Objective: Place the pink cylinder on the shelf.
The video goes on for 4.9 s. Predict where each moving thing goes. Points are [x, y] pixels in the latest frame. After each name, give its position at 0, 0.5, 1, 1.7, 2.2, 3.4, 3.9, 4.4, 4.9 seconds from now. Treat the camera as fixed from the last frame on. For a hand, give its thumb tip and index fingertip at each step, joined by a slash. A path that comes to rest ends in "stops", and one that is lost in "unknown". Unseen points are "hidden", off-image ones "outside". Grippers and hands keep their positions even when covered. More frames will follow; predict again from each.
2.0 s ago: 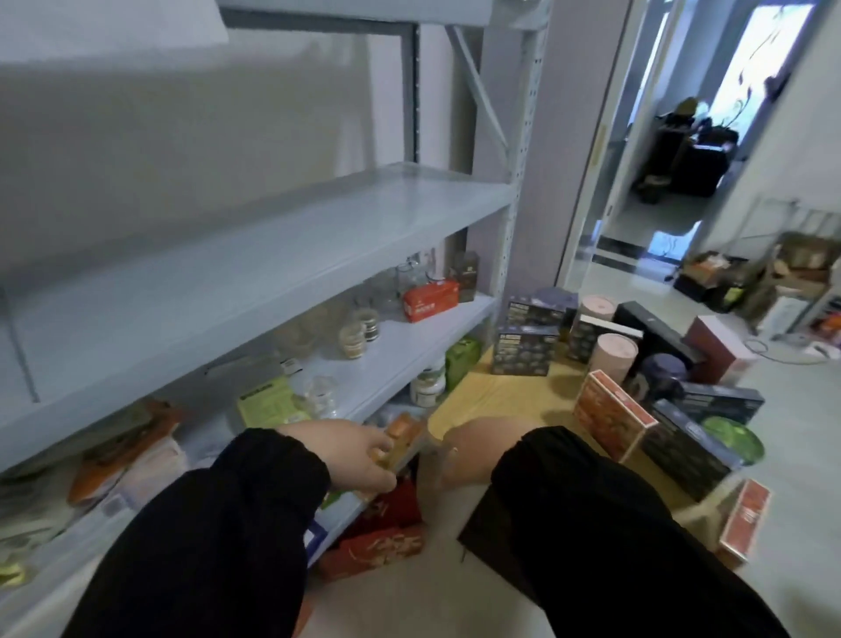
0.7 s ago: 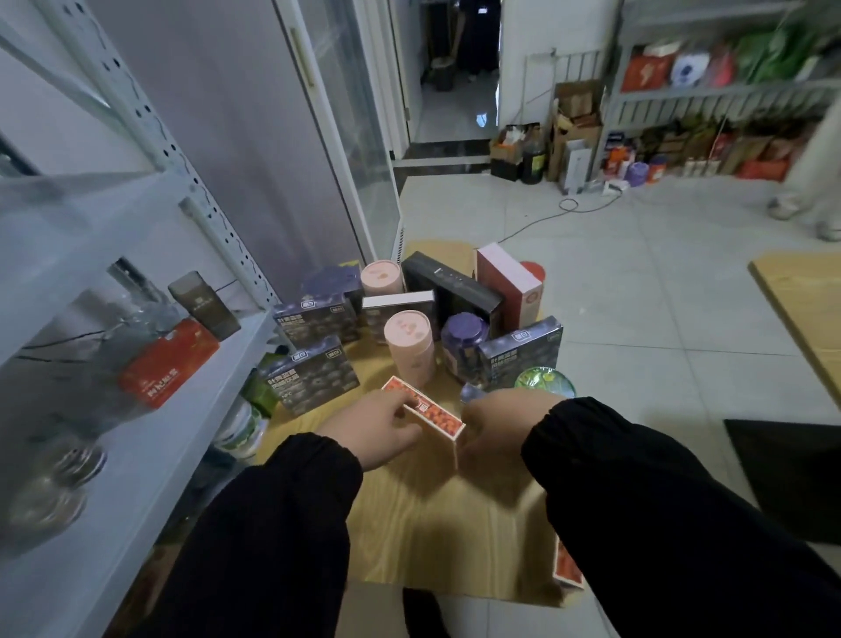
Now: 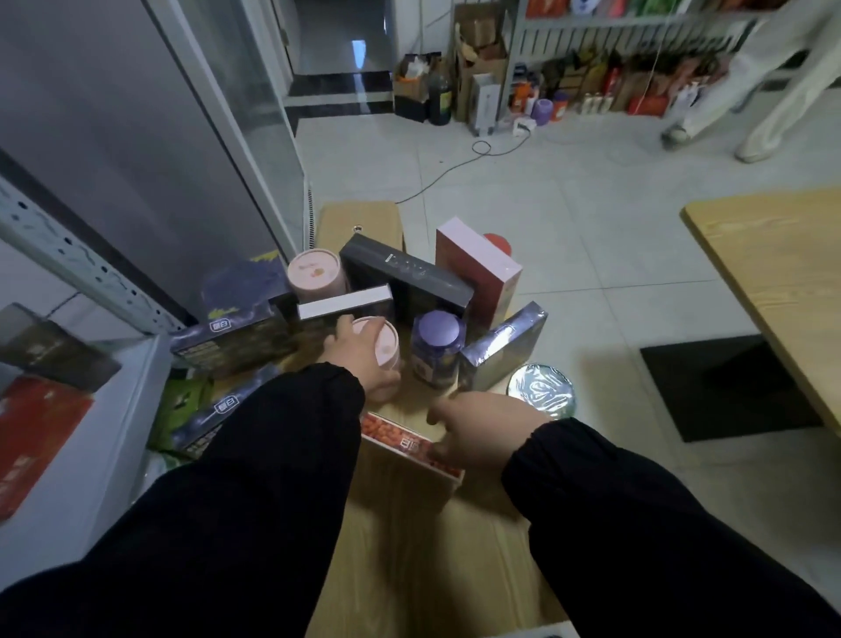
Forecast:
pink cylindrical canister: [377, 349] [380, 347] [382, 455] hidden hidden hidden hidden hidden hidden
left hand: [395, 374]/[379, 319] [391, 370]/[372, 320] [385, 436]/[332, 344] unknown
right hand: [426, 441]/[428, 412] [440, 440]/[439, 410] [427, 506]/[399, 375] unknown

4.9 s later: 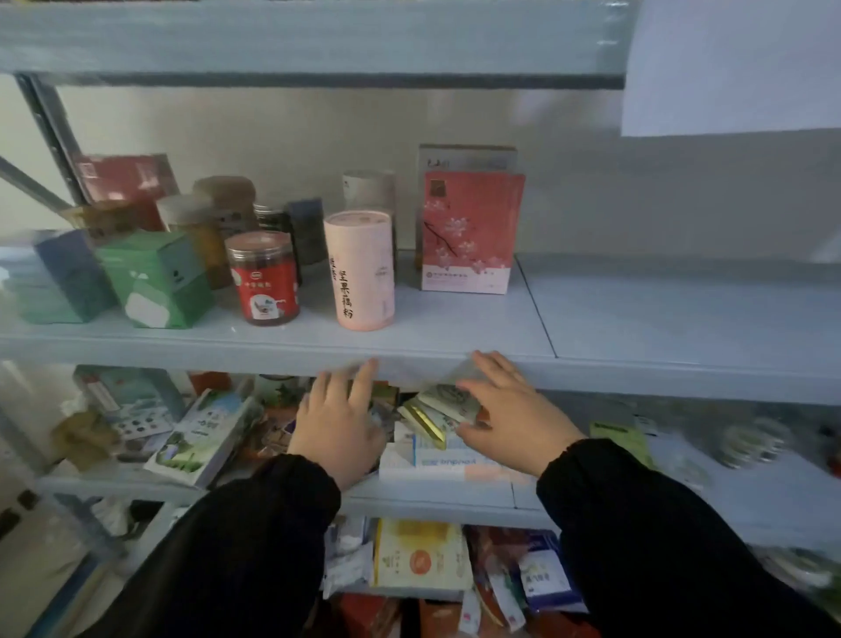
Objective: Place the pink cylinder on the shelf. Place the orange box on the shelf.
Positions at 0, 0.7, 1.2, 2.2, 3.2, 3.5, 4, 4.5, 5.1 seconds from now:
orange NFC box: hidden hidden hidden hidden outside [730, 357] [618, 284] [508, 279] [499, 282]
left hand: [384, 424]/[365, 355] outside unknown
right hand: [456, 423]/[453, 372] outside unknown

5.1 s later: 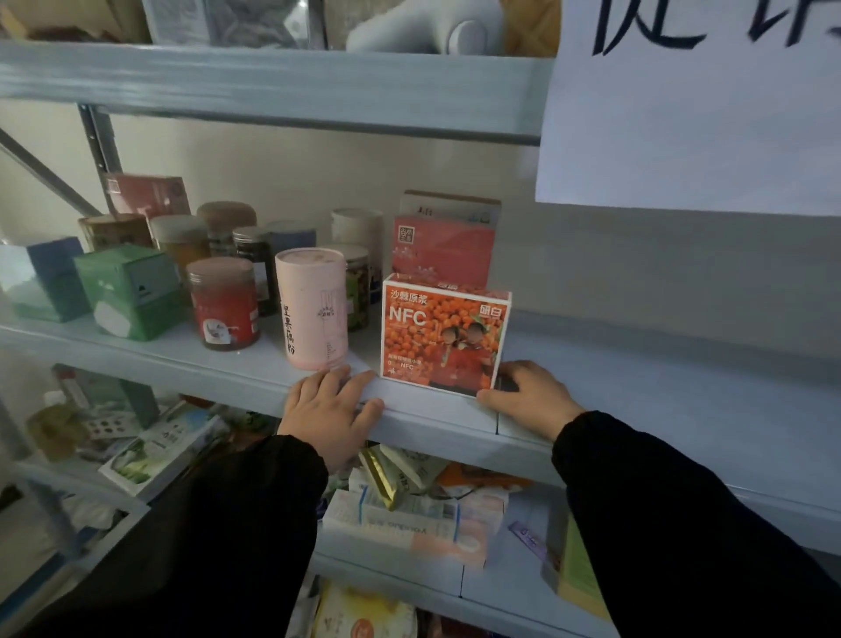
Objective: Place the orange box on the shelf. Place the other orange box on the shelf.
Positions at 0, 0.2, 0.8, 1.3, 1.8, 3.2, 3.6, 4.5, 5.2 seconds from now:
left hand: [376, 399]/[371, 366] [377, 399]/[369, 370] [375, 397]/[360, 375] [374, 397]/[359, 374] [384, 428]/[368, 384] unknown
right hand: [473, 391]/[483, 378] [478, 393]/[486, 377] [475, 392]/[482, 373] [476, 395]/[485, 376] [503, 477]/[523, 407] unknown

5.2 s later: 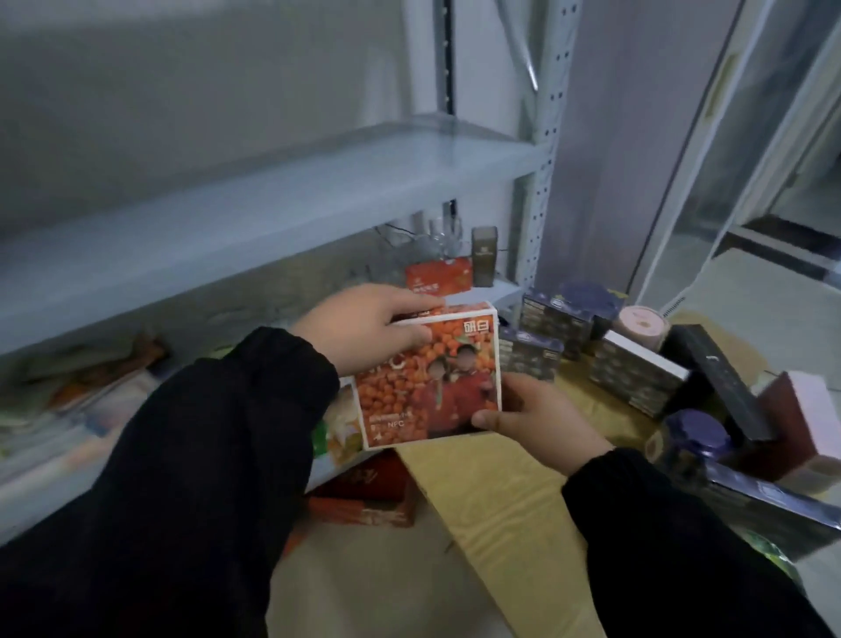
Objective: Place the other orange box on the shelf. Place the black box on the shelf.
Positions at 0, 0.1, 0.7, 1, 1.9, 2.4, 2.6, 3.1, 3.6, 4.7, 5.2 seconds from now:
orange NFC box: [428, 376] [381, 358] [114, 187] [96, 196] [32, 179] stops
left hand: [434, 325]/[451, 299] [369, 290]/[385, 270] [25, 290]/[44, 298] [33, 281]/[44, 284] [35, 292]/[44, 275] [36, 290]/[43, 272] [35, 289]/[42, 271] [35, 290]/[43, 272] [27, 283]/[45, 268] [306, 409]/[313, 382] [552, 600]/[544, 577]
right hand: [468, 417]/[474, 392] [431, 396]/[435, 372] [180, 232]/[179, 212] [147, 226]/[155, 207] [82, 204]/[100, 199] [85, 204]/[113, 203] [86, 203]/[115, 200] [79, 212]/[115, 210] [72, 236]/[112, 215] [405, 445]/[428, 397] [577, 611]/[593, 549]

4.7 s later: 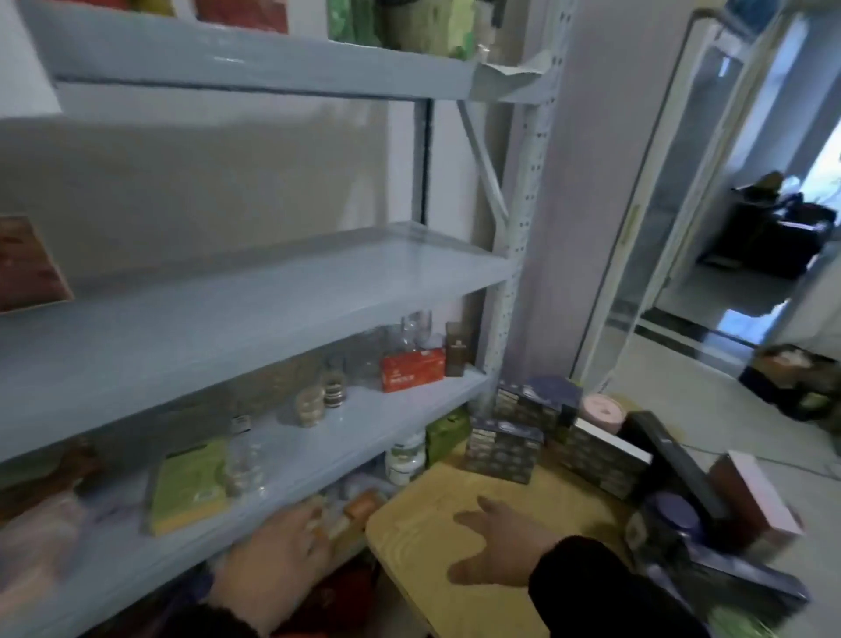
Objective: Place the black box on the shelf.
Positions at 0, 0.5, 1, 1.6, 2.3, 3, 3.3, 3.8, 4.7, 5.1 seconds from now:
dark blueberry drink box: [503, 450] [503, 450] [503, 450] [510, 447] [483, 485] [180, 467] [29, 409] [28, 323] outside outside
left hand: [333, 532]/[337, 498] outside [541, 543]/[533, 534] [492, 441]/[492, 433] [443, 432]/[448, 427] outside outside outside outside outside
right hand: [443, 566]/[449, 505] outside [582, 604]/[582, 569] [561, 542]/[567, 534] [518, 508]/[512, 496] [266, 468]/[259, 448] [134, 417]/[138, 398] [127, 319]/[115, 320] [54, 329]/[75, 316] [50, 321]/[80, 309]

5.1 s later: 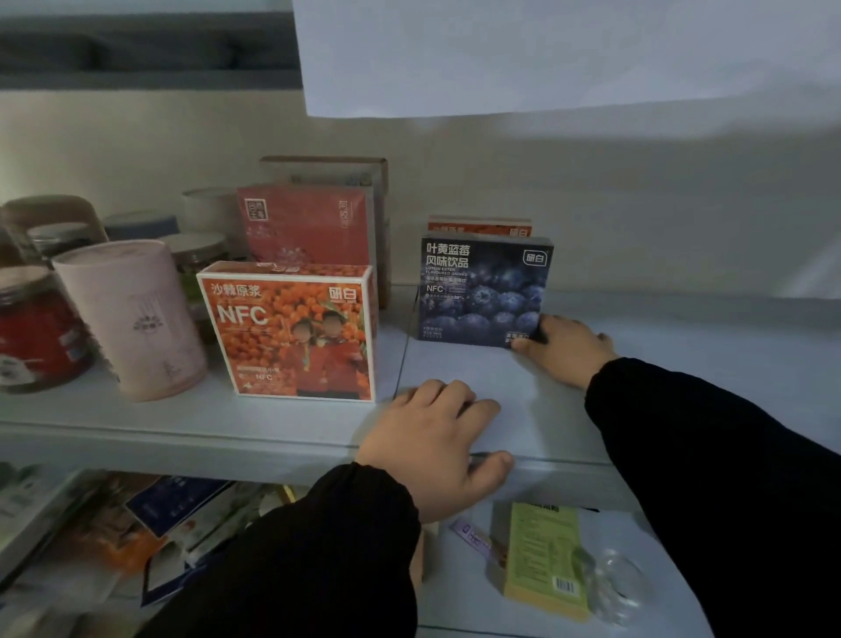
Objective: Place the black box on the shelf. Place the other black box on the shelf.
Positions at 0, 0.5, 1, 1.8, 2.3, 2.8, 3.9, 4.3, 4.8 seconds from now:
dark blueberry drink box: hidden hidden hidden hidden hidden hidden hidden outside [546, 376]
left hand: [504, 450]/[487, 403] [504, 450]/[487, 402] [509, 456]/[493, 396] [570, 570]/[537, 502] unknown
right hand: [511, 335]/[525, 325] [508, 337]/[529, 329] [519, 373]/[558, 344] outside unknown

